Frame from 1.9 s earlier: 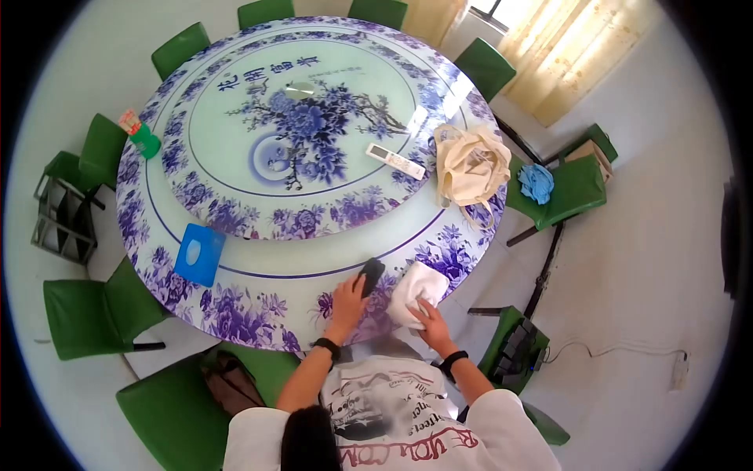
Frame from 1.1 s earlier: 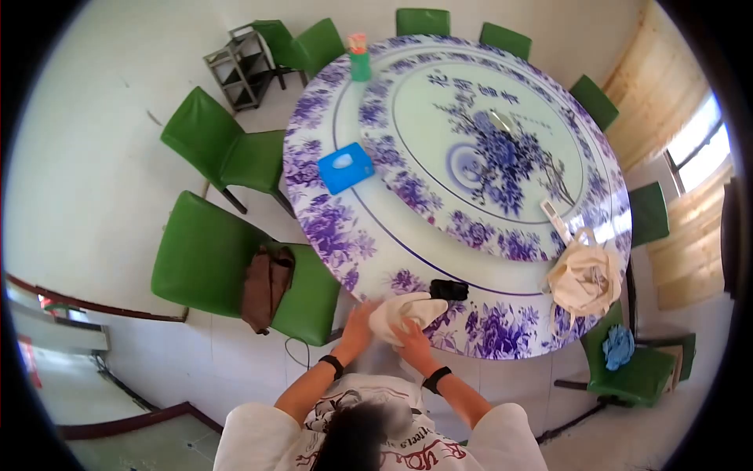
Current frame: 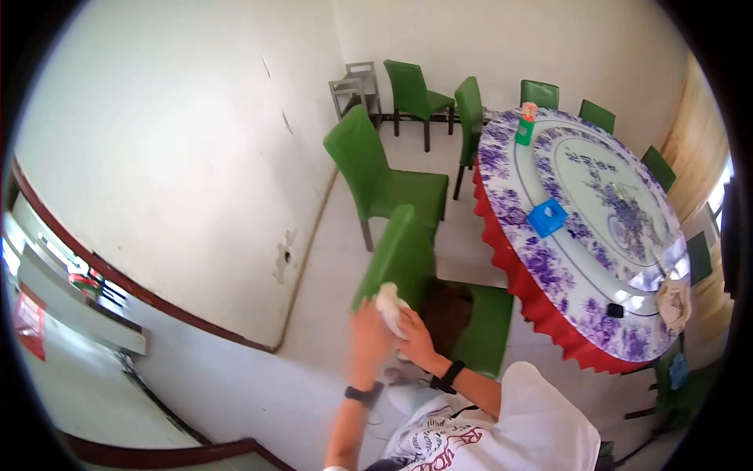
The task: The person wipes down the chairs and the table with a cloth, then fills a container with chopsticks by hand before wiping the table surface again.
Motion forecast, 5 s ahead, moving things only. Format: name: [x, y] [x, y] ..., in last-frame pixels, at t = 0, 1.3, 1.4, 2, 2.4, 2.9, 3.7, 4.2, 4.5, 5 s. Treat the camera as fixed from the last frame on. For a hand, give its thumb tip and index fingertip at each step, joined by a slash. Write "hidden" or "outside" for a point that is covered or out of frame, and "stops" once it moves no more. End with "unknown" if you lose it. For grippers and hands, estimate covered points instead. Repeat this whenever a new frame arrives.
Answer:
white cloth: [392, 309] [335, 233] [336, 220] [322, 106] [334, 108] [352, 123] [377, 98] [392, 87] [434, 84] [491, 122]
green padded chair: [468, 120] [468, 120] [468, 120] [468, 120] [468, 120] [468, 120] [468, 120] [471, 99] [472, 97] [475, 86]
left hand: [387, 321]/[382, 303] [292, 225]/[296, 216] [297, 221]/[301, 210] [320, 142]/[322, 130] [341, 125]/[353, 117] [347, 135]/[360, 132] [398, 108]/[403, 112] [456, 87]/[463, 85] [459, 91]/[465, 91] [465, 83]/[465, 83]
right hand: [396, 334]/[394, 318] [344, 254]/[352, 247] [349, 237]/[356, 233] [325, 135]/[329, 122] [326, 131]/[338, 122] [340, 139]/[351, 129] [367, 103]/[375, 101] [391, 89]/[391, 96] [433, 87]/[434, 94] [495, 126]/[497, 132]

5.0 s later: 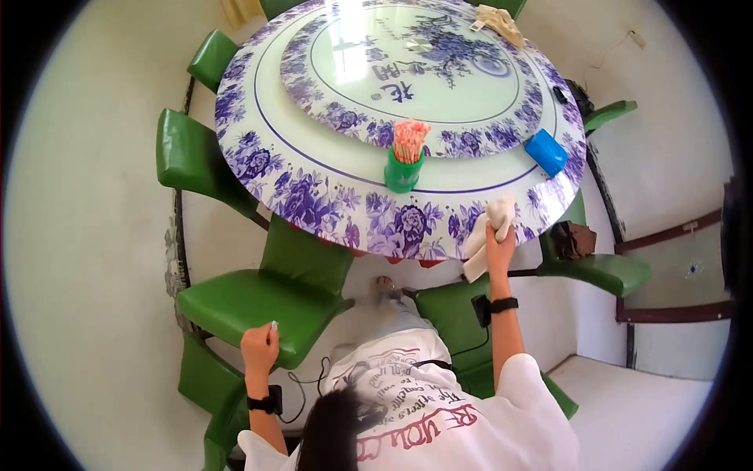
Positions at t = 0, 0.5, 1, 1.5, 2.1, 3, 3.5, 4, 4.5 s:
white cloth: [488, 233] [476, 202] [479, 210] [473, 190] [428, 191] [435, 178] [463, 167] stops
green padded chair: [268, 301] [258, 248] stops
green plastic chopstick holder: [402, 171] [402, 171] [406, 175] [409, 209] [405, 210] hidden hidden [371, 174] [362, 165]
bunch of red-wrapped chopsticks: [409, 141] [409, 141] [409, 142] [417, 173] [408, 170] [416, 163] [422, 156] [421, 113] [399, 120]
left hand: [275, 333]/[272, 331] [406, 200]/[386, 173] [422, 156]/[406, 137] [428, 197]/[420, 165] [420, 193]/[404, 161] [421, 197]/[427, 169] [424, 163]/[427, 154] [386, 155]/[380, 151] [358, 159]/[343, 158]
right hand: [488, 226]/[497, 220] [462, 233]/[467, 209] [462, 245]/[466, 220] [466, 216]/[471, 199] [429, 206]/[425, 198] [430, 182]/[432, 171] [399, 203]/[405, 158] [374, 196]/[385, 141] [362, 195]/[375, 143]

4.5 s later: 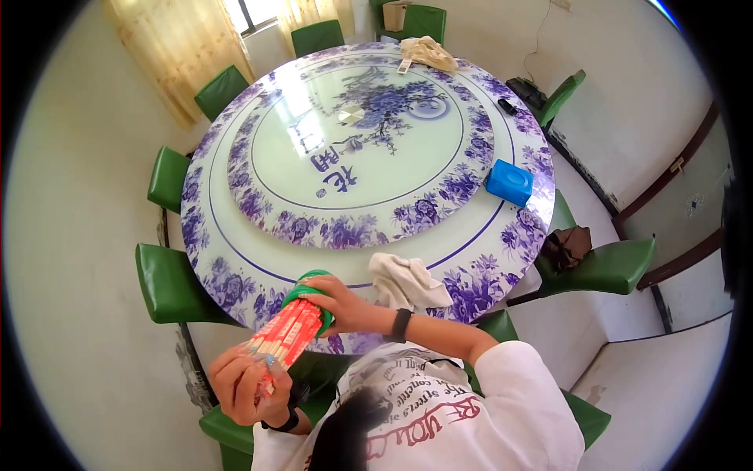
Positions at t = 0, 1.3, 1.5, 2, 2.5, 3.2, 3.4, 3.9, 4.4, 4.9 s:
white cloth: [407, 283] [408, 286] [404, 287] [386, 270] [407, 268] [454, 265] [484, 269] [495, 278] [473, 271] [487, 273]
green plastic chopstick holder: [312, 298] [343, 263] [343, 263] [341, 262] [365, 286] [380, 286] [351, 267] [394, 285] stops
bunch of red-wrapped chopsticks: [282, 338] [302, 297] [298, 292] [293, 295] stops
left hand: [272, 361]/[260, 365] [267, 315]/[263, 320] [300, 307]/[280, 296] [351, 276]/[314, 246] [383, 303]/[356, 262] [335, 295]/[315, 254] [355, 275]/[313, 249] [365, 308]/[343, 278] [309, 320]/[296, 313] [294, 295]/[301, 299]
right hand: [316, 333]/[306, 294] [400, 308]/[399, 270] [404, 306]/[394, 280] [392, 285]/[389, 263] [408, 288]/[410, 265] [443, 269]/[436, 253] [494, 270]/[489, 256] [508, 284]/[502, 272] [492, 270]/[484, 258] [490, 288]/[496, 249]

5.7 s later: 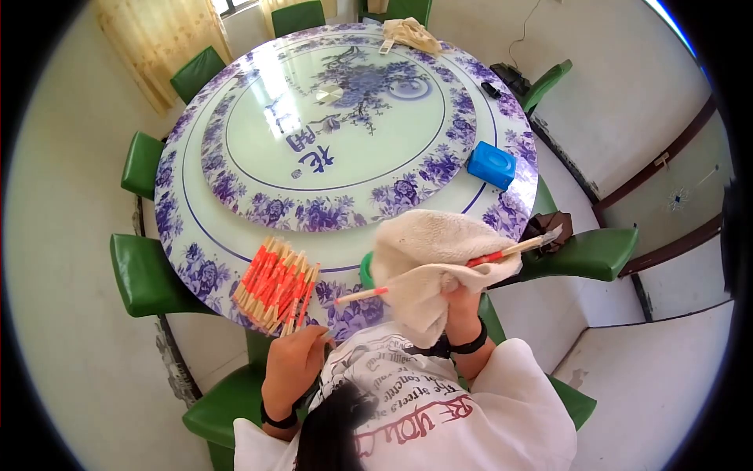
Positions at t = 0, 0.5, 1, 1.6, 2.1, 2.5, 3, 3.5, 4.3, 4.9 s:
white cloth: [435, 265] [334, 296] [466, 250] [424, 237] stops
red-wrapped chopstick pair: [471, 263] [410, 271] [348, 279] [383, 280] [379, 267] [384, 266] [383, 257] [381, 247] hidden hidden
red-wrapped chopstick pair: hidden hidden hidden hidden hidden hidden [383, 254] [413, 238] [385, 248] hidden
red-wrapped chopstick pair: hidden hidden hidden hidden hidden hidden [376, 260] [327, 208] [376, 220] [380, 229]
left hand: [324, 343]/[327, 335] [343, 332]/[343, 323] [310, 285]/[309, 289] [377, 293]/[379, 279] [303, 315]/[290, 307] [291, 312]/[285, 308] [367, 291]/[360, 280] [345, 240]/[343, 238] [373, 242]/[371, 235] [374, 248]/[373, 239]
right hand: [420, 289]/[422, 256] [345, 331]/[334, 303] [462, 251]/[474, 239] [387, 295]/[382, 277] [383, 268]/[382, 264] [386, 263]/[382, 254] [377, 268]/[373, 261] [408, 238]/[411, 239] [380, 256]/[386, 247] [385, 247]/[388, 235]

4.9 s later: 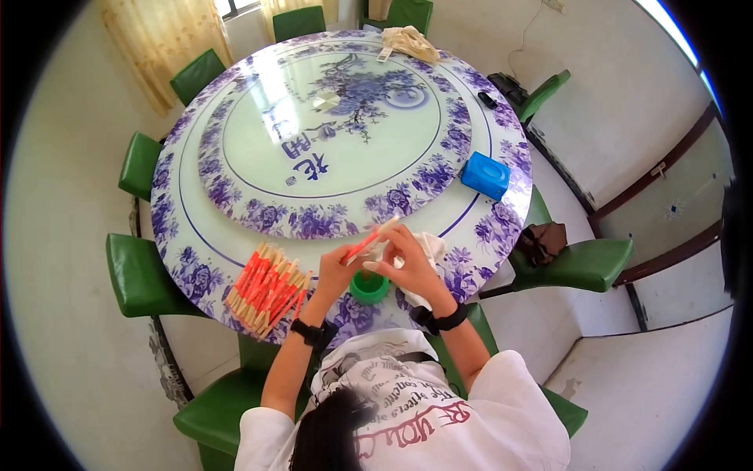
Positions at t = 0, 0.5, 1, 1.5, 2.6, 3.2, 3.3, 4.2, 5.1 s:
red-wrapped chopstick pair: [369, 239] [431, 232] [437, 260] [374, 257] hidden hidden hidden hidden hidden
red-wrapped chopstick pair: hidden hidden hidden hidden hidden hidden hidden [302, 295] [349, 286]
left hand: [363, 258]/[363, 248] [371, 268]/[369, 257] [383, 274]/[379, 267] [364, 268]/[364, 262] [355, 281]/[352, 272] [328, 301]/[325, 294] [328, 301]/[325, 295] [335, 293]/[331, 290] [317, 291]/[315, 289]
right hand: [373, 257]/[377, 246] [468, 227]/[457, 220] [463, 250]/[453, 251] [379, 263]/[377, 256] [362, 278]/[353, 267] [325, 274]/[313, 262] [316, 278]/[305, 262] [334, 266]/[338, 266] [368, 266]/[370, 264]

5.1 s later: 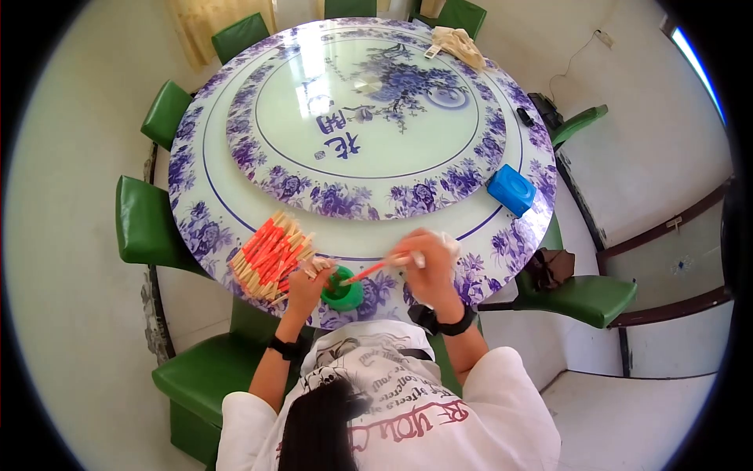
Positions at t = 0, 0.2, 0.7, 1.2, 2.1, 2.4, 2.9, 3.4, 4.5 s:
red-wrapped chopstick pair: [374, 268] [345, 274] [335, 256] hidden hidden hidden hidden hidden hidden
red-wrapped chopstick pair: hidden hidden hidden [300, 274] [347, 242] [393, 219] [348, 271] [335, 267] [428, 235]
left hand: [331, 269]/[329, 266] [330, 274]/[331, 268] [340, 272]/[336, 262] [336, 285]/[341, 276] [333, 277]/[338, 274] [332, 277]/[337, 273] [335, 277]/[337, 272] [340, 275]/[341, 267] [344, 279]/[346, 275]
right hand: [398, 252]/[400, 250] [352, 273]/[354, 269] [335, 268]/[330, 256] [328, 267]/[320, 260] [368, 241]/[368, 235] [421, 208]/[418, 210] [353, 275]/[353, 267] [341, 273]/[340, 260] [435, 239]/[437, 237]

